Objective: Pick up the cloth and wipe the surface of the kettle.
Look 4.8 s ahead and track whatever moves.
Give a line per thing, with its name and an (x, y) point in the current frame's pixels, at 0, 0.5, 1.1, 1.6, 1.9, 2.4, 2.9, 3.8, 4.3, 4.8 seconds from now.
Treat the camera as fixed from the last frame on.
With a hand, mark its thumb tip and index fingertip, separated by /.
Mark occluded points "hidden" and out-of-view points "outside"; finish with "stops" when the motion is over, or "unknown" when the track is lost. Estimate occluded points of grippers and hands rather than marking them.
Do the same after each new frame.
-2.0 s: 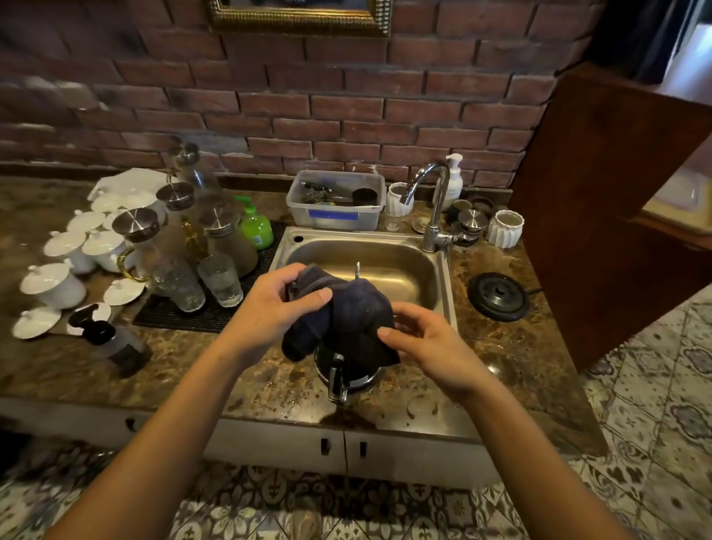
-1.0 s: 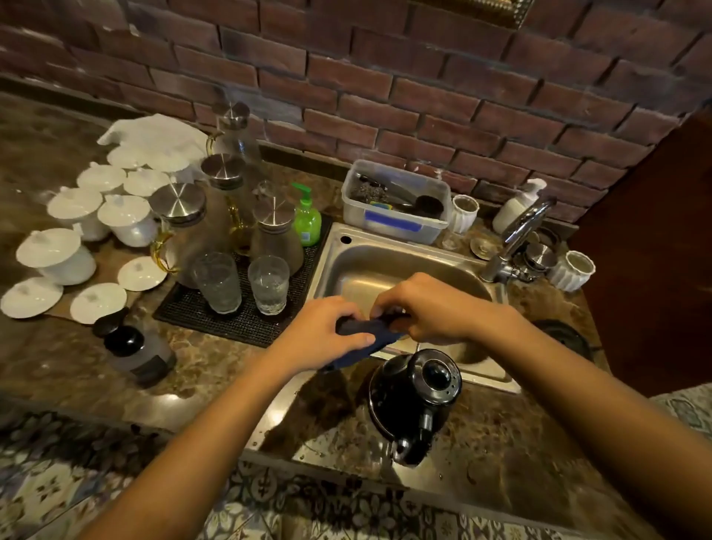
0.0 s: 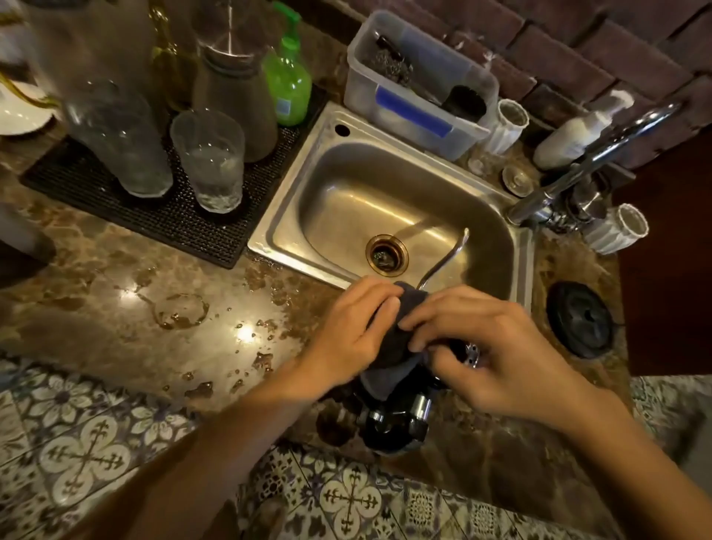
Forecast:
dark blue cloth: (395, 340) (408, 342) (373, 347) (405, 341) (395, 312) (368, 357) (396, 305) (399, 322) (380, 276) (497, 265)
black gooseneck kettle: (409, 395) (411, 390) (404, 368) (409, 390) (397, 366) (406, 351) (397, 362) (401, 375) (402, 352) (402, 352)
left hand: (391, 295)/(399, 291) (405, 309)/(429, 290) (367, 338)/(363, 303) (402, 324)/(415, 293) (419, 290)/(415, 310) (375, 373)/(366, 320) (416, 288)/(411, 307) (396, 301)/(407, 309) (393, 232)/(405, 256) (560, 199)/(581, 233)
right hand: (431, 346)/(413, 342) (433, 281)/(421, 249) (432, 278)/(434, 243) (434, 278)/(433, 239) (432, 279)/(420, 252) (433, 279)/(414, 262) (438, 276)/(425, 243) (434, 280)/(420, 252) (416, 281)/(421, 252) (607, 243)/(614, 180)

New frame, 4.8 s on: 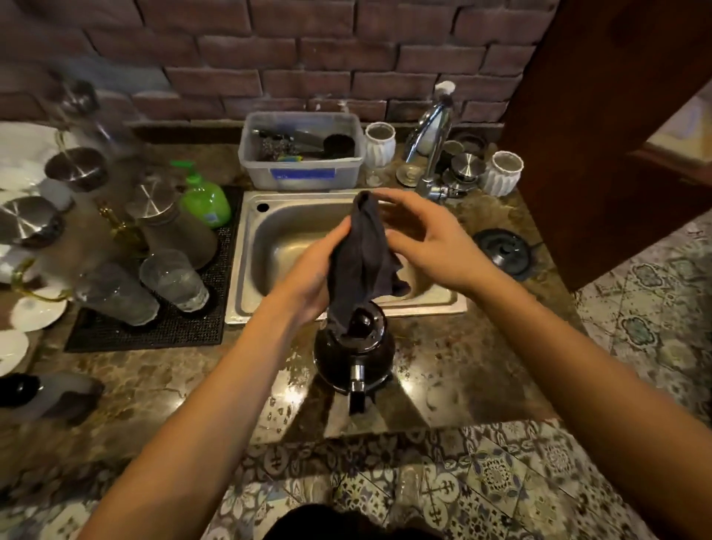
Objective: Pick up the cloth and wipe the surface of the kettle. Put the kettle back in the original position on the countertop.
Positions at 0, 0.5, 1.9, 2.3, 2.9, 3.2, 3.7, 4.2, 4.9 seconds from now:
dark blue cloth: (360, 265) (511, 287) (514, 337) (506, 350) (512, 354) stops
black gooseneck kettle: (355, 349) (355, 349) (355, 349) (355, 349) (355, 349) (355, 349) (353, 341) (362, 341) (451, 332)
left hand: (351, 221)/(378, 230) (527, 234)/(556, 241) (517, 361)/(517, 349) (508, 392)/(512, 372) (468, 361)/(461, 335) (290, 334)/(306, 325) (296, 349)/(316, 360) (304, 352)/(322, 357) (385, 349)/(399, 350)
right hand: (381, 234)/(374, 197) (534, 227)/(518, 217) (569, 360)/(555, 353) (561, 401)/(548, 381) (462, 375)/(454, 363) (382, 370)/(366, 370) (358, 360)/(336, 376) (365, 364)/(352, 394) (477, 358)/(458, 388)

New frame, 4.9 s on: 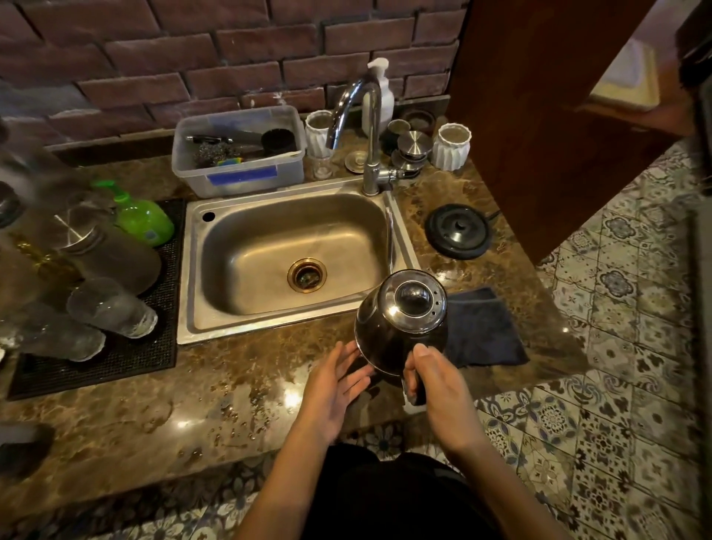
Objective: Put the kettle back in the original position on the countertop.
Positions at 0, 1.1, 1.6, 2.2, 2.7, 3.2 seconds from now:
black gooseneck kettle: (402, 320) (500, 219) (482, 205) (478, 195) (478, 199) (475, 201)
left hand: (339, 346)/(357, 344) (451, 257)/(458, 255) (444, 238)/(444, 239) (446, 225)/(441, 226) stops
right hand: (418, 346)/(406, 378) (534, 223)/(522, 253) (510, 202)/(500, 230) (500, 191)/(488, 213) (503, 195)/(488, 216) (496, 196)/(483, 216)

